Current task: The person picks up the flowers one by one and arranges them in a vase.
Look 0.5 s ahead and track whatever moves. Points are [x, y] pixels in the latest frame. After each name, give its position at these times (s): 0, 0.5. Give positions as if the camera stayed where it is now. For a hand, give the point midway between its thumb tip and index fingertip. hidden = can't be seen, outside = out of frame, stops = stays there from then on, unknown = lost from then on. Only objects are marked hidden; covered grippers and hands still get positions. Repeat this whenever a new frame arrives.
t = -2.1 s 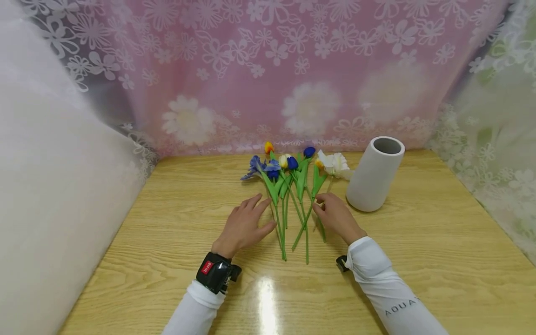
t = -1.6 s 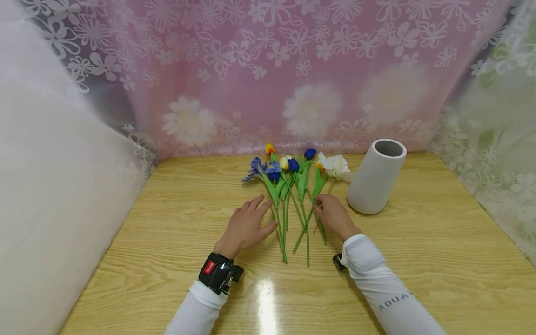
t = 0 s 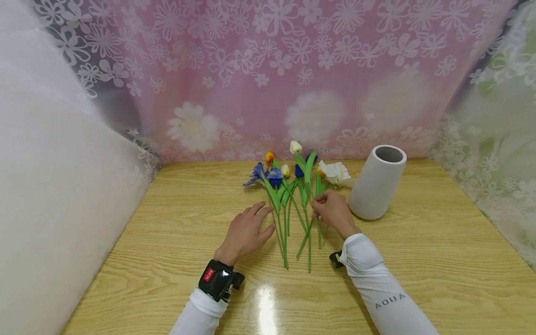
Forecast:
small white tulip: [310, 186] [313, 172]
left hand: [277, 217] [287, 205]

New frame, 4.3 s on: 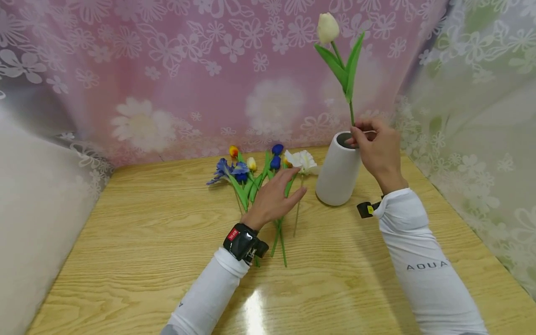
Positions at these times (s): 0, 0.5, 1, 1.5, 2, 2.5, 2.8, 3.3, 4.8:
small white tulip: [347, 84] [343, 127] [335, 131] stops
cream-yellow tulip: [286, 193] [286, 193] [286, 193] [286, 193] [286, 193] [286, 193] [282, 197] [282, 196] [266, 174]
left hand: [307, 178] [302, 180] [288, 182] [271, 185] [259, 189] [252, 193] [250, 195] [246, 199] [254, 194]
right hand: [355, 127] [354, 131] [340, 143] [313, 164] [290, 185] [282, 200] [287, 205] [286, 209] [275, 182]

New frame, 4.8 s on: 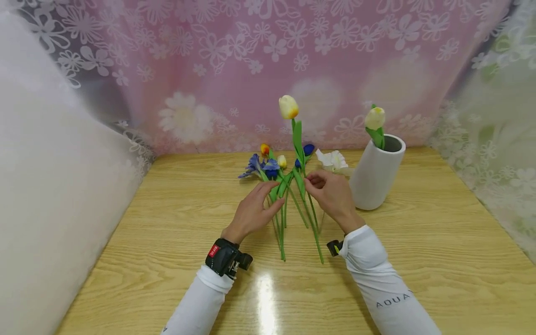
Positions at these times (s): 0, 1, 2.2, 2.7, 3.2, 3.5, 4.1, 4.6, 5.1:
cream-yellow tulip: [302, 171] [337, 131] [386, 105] [388, 109] [381, 110] [378, 112] [378, 121] stops
left hand: [285, 191] [298, 179] [311, 177] [310, 180] [305, 182] [306, 183] [304, 185] [294, 187] [285, 191]
right hand: [308, 181] [346, 141] [388, 113] [390, 121] [383, 125] [387, 129] [392, 141] [356, 163] [330, 180]

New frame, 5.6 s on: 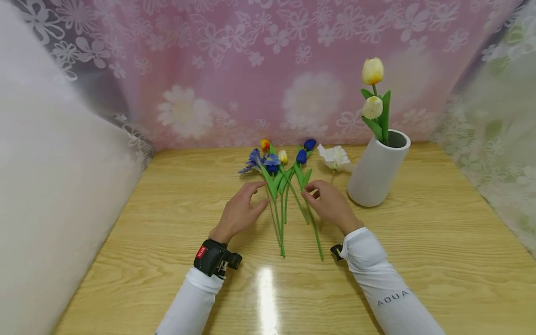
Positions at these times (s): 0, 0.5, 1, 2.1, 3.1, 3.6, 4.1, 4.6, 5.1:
orange-yellow tulip: [286, 177] [286, 177] [284, 175] [292, 153] [354, 105] [402, 73] [403, 75] [400, 88] [395, 112]
left hand: [271, 191] [258, 195] [252, 197] [259, 195] [286, 179] [294, 177] [299, 178] [295, 181] [292, 184]
right hand: [306, 192] [294, 188] [294, 190] [307, 177] [367, 134] [399, 114] [399, 110] [397, 120] [402, 130]

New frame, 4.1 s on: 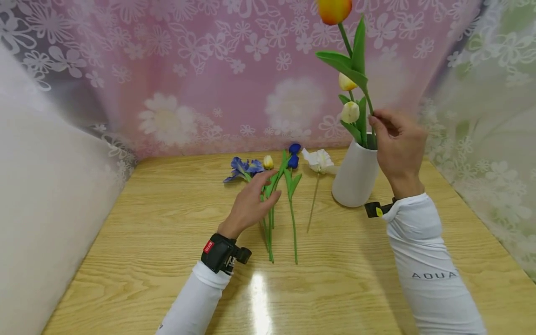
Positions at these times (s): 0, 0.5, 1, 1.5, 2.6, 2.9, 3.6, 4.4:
orange-yellow tulip: [363, 86] [362, 97] [374, 128] stops
left hand: [283, 182] [279, 185] [277, 188] [271, 193] [255, 197] [251, 199] stops
right hand: [373, 114] [373, 124] [378, 133] [357, 157] [299, 198] [294, 205] [294, 216] [296, 208]

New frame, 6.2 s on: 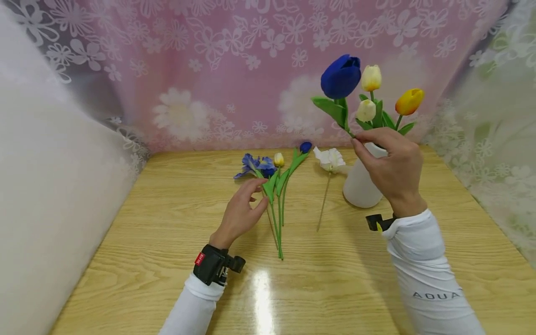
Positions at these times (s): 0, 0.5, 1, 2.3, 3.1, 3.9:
dark blue tulip: [346, 126] [367, 112] [390, 103] [372, 132] stops
left hand: [272, 189] [278, 184] [279, 184] [278, 190] [265, 198] [256, 201]
right hand: [358, 138] [376, 126] [392, 115] [379, 158] [318, 189] [279, 209]

